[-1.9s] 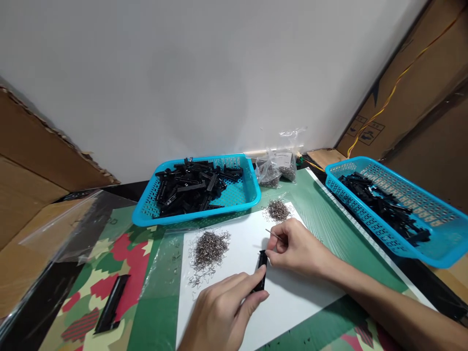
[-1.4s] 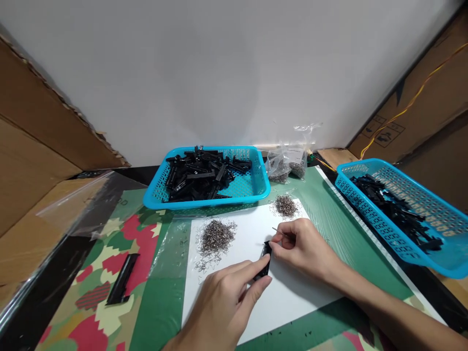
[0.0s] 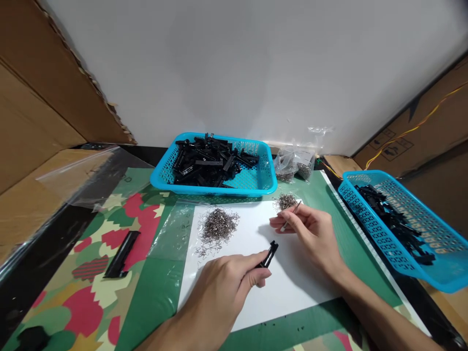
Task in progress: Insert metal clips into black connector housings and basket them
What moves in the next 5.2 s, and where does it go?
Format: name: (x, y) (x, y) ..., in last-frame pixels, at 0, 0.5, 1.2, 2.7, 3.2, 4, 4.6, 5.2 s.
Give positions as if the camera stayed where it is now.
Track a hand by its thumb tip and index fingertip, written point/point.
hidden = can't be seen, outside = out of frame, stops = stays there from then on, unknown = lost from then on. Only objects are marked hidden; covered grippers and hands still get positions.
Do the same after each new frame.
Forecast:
black connector housing: (268, 256) (269, 253) (267, 253) (286, 303) (284, 298) (275, 264) (247, 225) (244, 224)
thin metal pin tool: (291, 215) (281, 225) hidden (225, 234) (237, 222) (271, 198) (273, 220) (277, 228)
left hand: (264, 267)/(272, 264) (261, 269)/(274, 255) (255, 267)/(274, 249) (287, 329)/(287, 321) (281, 326)/(289, 318) (273, 296)/(291, 283) (251, 247)/(254, 243) (251, 248)/(253, 247)
right hand: (282, 210)/(277, 219) (273, 219)/(272, 232) (272, 230)/(267, 237) (224, 237)/(229, 229) (231, 233)/(229, 235) (253, 204)/(256, 209) (258, 250)/(260, 246) (255, 247)/(247, 243)

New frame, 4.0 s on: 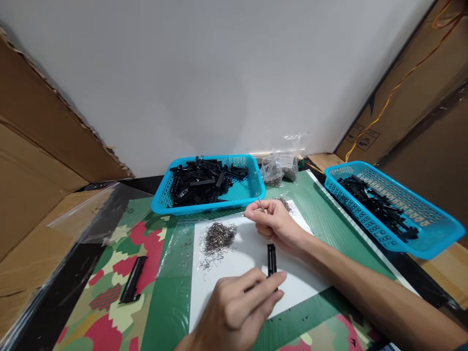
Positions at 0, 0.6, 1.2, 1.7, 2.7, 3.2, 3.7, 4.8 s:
black connector housing: (272, 263) (243, 233) (241, 233) (240, 234) (241, 235) (239, 238) (239, 250) (242, 245)
thin metal pin tool: (260, 205) (264, 225) (269, 231) (272, 236) (271, 234) (282, 244) (269, 283) (270, 270)
small metal clip: hidden (253, 247) (249, 247) (250, 249) (249, 252) (252, 247) (244, 266) hidden
left hand: (274, 292)/(287, 278) (249, 252)/(252, 248) (249, 253)/(252, 252) (248, 251)/(251, 255) (244, 253)/(248, 265) (228, 253)/(227, 251) (234, 270)/(228, 261) (235, 259)/(228, 269)
right hand: (244, 213)/(249, 217) (253, 252)/(257, 250) (252, 251)/(245, 249) (251, 246)/(248, 253) (249, 254)/(248, 254) (259, 252)/(257, 252) (257, 276)/(245, 275) (255, 264)/(242, 257)

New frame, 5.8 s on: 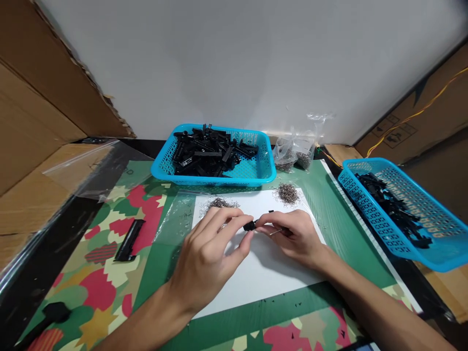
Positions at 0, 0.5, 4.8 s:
left hand: (245, 231)/(254, 221) (252, 238)/(257, 230) unknown
right hand: (260, 227)/(258, 231) (268, 215)/(257, 217) (233, 155)/(238, 158)

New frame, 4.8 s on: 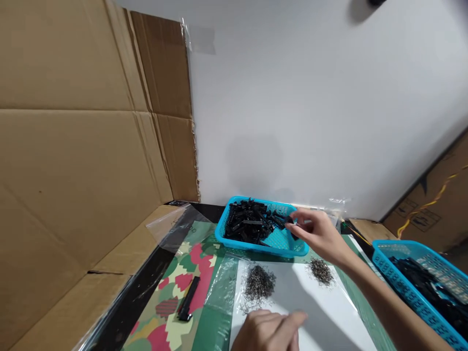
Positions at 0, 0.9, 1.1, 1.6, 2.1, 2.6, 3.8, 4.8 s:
black connector housing: (291, 225) (319, 318) (322, 325) (318, 312) (318, 314) (319, 318) (315, 310) (306, 299)
thin metal pin tool: hidden hidden hidden hidden hidden hidden (337, 279) (333, 293)
right hand: (283, 223)/(285, 225) (342, 249)/(340, 255) (330, 262)/(333, 271) (324, 274)/(325, 279) (329, 274)/(327, 279) (327, 273)/(328, 279) (330, 279)/(329, 283) (324, 293)/(313, 290)

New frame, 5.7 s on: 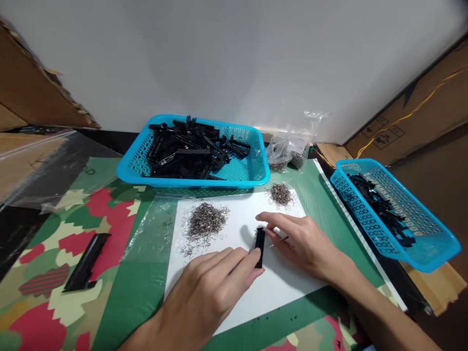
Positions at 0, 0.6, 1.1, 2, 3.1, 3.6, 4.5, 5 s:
black connector housing: (259, 248) (258, 248) (261, 252) (261, 251) (253, 244) (254, 242) (249, 233) (257, 241)
thin metal pin tool: (279, 241) (277, 244) (276, 252) (277, 256) (284, 234) (276, 241) (293, 220) (287, 221)
left hand: (256, 269)/(263, 253) (258, 269)/(261, 258) (260, 271)/(263, 261) (260, 271)/(262, 262) (252, 260)/(257, 248) (249, 261)/(263, 243) (247, 253)/(256, 242) (254, 260)/(257, 249)
right hand: (274, 232)/(257, 222) (272, 234)/(255, 221) (278, 236)/(255, 224) (278, 242)/(255, 227) (274, 238)/(268, 236) (272, 243)/(269, 248) (272, 226)/(269, 228) (269, 227)/(266, 229)

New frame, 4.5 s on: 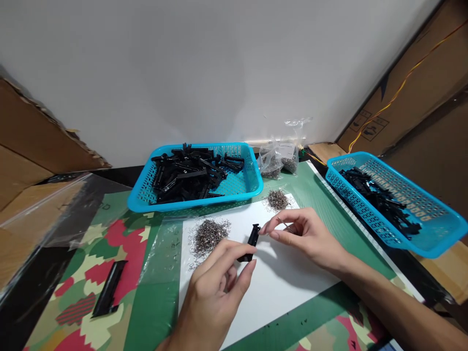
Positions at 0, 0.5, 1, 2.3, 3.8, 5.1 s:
black connector housing: (250, 243) (258, 249) (259, 254) stops
thin metal pin tool: (288, 225) (286, 226) (283, 228) (274, 234) (276, 240) (276, 241)
left hand: (250, 262)/(257, 250) (257, 268)/(259, 257) (262, 273)/(261, 265) stops

